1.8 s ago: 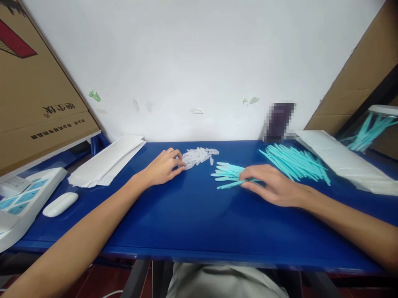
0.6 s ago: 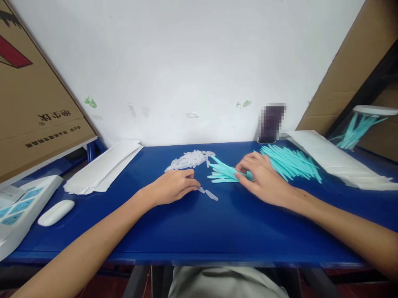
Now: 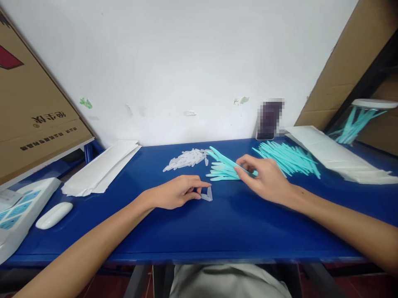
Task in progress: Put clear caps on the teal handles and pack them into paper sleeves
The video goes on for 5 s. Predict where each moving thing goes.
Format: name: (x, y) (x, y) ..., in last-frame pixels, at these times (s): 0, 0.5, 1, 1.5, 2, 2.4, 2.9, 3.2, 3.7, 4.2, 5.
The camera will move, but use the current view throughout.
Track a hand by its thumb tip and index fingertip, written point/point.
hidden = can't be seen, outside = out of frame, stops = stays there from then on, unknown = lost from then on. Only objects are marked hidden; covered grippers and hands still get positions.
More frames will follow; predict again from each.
pair of teal handles: hidden (228, 178) (225, 183) (222, 184) (219, 185) (218, 186) (218, 189) (217, 191) (238, 167) hidden hidden
pair of clear caps: (207, 195) (202, 190) (201, 190) (202, 187) (202, 186) (201, 186) (204, 190) (207, 191) hidden hidden hidden
left hand: (201, 196)/(214, 188) (198, 191)/(202, 189) (196, 188)/(201, 189) (197, 188)/(202, 188) (197, 187)/(202, 187) (197, 187)/(202, 186) (205, 191)/(209, 190) (206, 192)/(211, 191) (182, 161)/(181, 168) (171, 156)/(172, 159) (128, 156)/(112, 148)
right hand: (237, 168)/(239, 171) (237, 178)/(236, 180) (236, 183)/(233, 187) (236, 186)/(222, 184) (238, 187)/(220, 186) (238, 188)/(220, 186) (232, 193)/(218, 186) (227, 194)/(220, 192) (238, 166)/(240, 169) (236, 170)/(236, 163) (235, 180)/(233, 176)

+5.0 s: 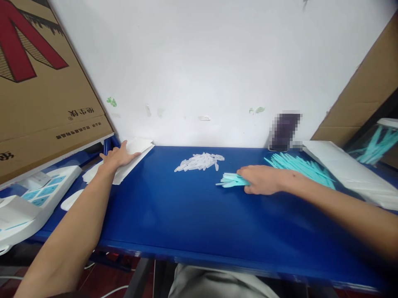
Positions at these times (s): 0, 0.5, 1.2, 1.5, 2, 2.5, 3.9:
bunch of teal handles: (235, 180) (264, 157) (241, 166) (253, 156) hidden hidden hidden
white paper sleeve: (124, 159) (136, 158) (178, 152) (197, 174) (223, 172) (347, 157) (357, 159)
right hand: (245, 188)/(243, 183) (239, 167)/(252, 172) (240, 170)/(242, 171) (248, 157)/(240, 155) (237, 144)/(220, 139) (274, 99)/(289, 105) (330, 135)/(334, 140)

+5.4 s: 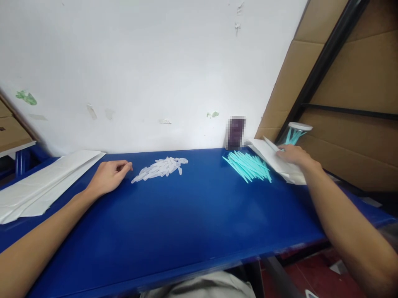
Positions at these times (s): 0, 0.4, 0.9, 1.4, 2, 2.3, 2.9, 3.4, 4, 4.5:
bunch of teal handles: hidden hidden (236, 163) (209, 176) (187, 197) (188, 197) (188, 200) (190, 201) stops
left hand: (132, 164)/(130, 172) (133, 164)/(131, 172) (136, 165)/(133, 174) (142, 166)/(139, 175) (176, 212)/(186, 192) (178, 208)/(188, 205) (177, 213)/(185, 202) (176, 218)/(186, 192) (175, 216)/(185, 192) (176, 212)/(184, 186)

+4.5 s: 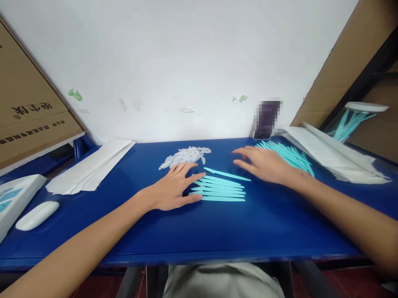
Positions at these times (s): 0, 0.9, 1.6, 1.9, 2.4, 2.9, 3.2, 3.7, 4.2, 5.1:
teal handle: hidden (261, 161) (231, 165) (236, 163) (235, 165) (235, 165) (235, 165) (235, 165) (235, 165) (232, 168)
left hand: (201, 198)/(208, 174) (201, 193)/(208, 171) (210, 212)/(220, 199) (207, 205)/(217, 186) (206, 201)/(214, 180) (206, 198)/(214, 177) (204, 191)/(209, 171) (203, 188)/(208, 170) (202, 188)/(207, 168) (181, 167)/(185, 162)
right hand: (237, 162)/(234, 154) (256, 160)/(260, 163) (230, 166)/(233, 168) (233, 163)/(237, 166) (239, 158)/(240, 163) (232, 170)/(230, 169) (225, 173)/(222, 175) (266, 157)/(272, 157) unknown

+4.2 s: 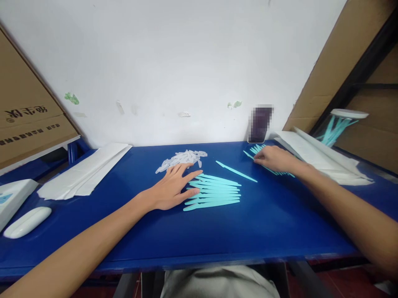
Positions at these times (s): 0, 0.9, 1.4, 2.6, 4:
teal handle: (236, 171) (229, 171) (236, 175) (234, 157) (225, 163)
teal handle: hidden (232, 170) (235, 172) (233, 155) (225, 161)
left hand: (198, 191)/(204, 171) (178, 170)/(182, 166) (186, 178)/(189, 171) (189, 174)/(196, 166) (181, 179)/(187, 176)

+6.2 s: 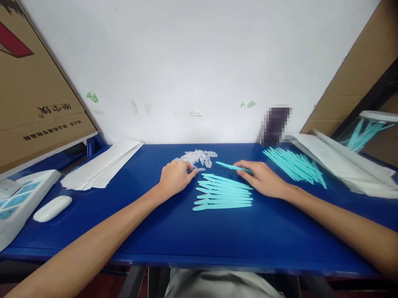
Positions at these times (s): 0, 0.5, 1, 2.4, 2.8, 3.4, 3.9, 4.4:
teal handle: (236, 168) (231, 168) (231, 168) (222, 172) (220, 175) (221, 179) (234, 164) (234, 160)
teal handle: (236, 167) (231, 167) (230, 167) (221, 171) (220, 174) (221, 177) (234, 163) (231, 163)
clear cap: (200, 170) (201, 172) (202, 172) (203, 171) (207, 174) (206, 176) (219, 160) (227, 157)
left hand: (198, 170)/(192, 174) (193, 171)/(193, 171) (196, 171)/(200, 173) (197, 175)/(203, 173) (202, 177)/(208, 175) (201, 172)/(199, 179) (185, 160)/(184, 164) (182, 155)/(181, 161)
right hand: (238, 171)/(232, 170) (234, 170)/(227, 169) (229, 170)/(227, 170) (231, 175)/(221, 169) (230, 178)/(220, 171) (226, 183)/(216, 184) (236, 167)/(235, 169) (230, 180)/(224, 176)

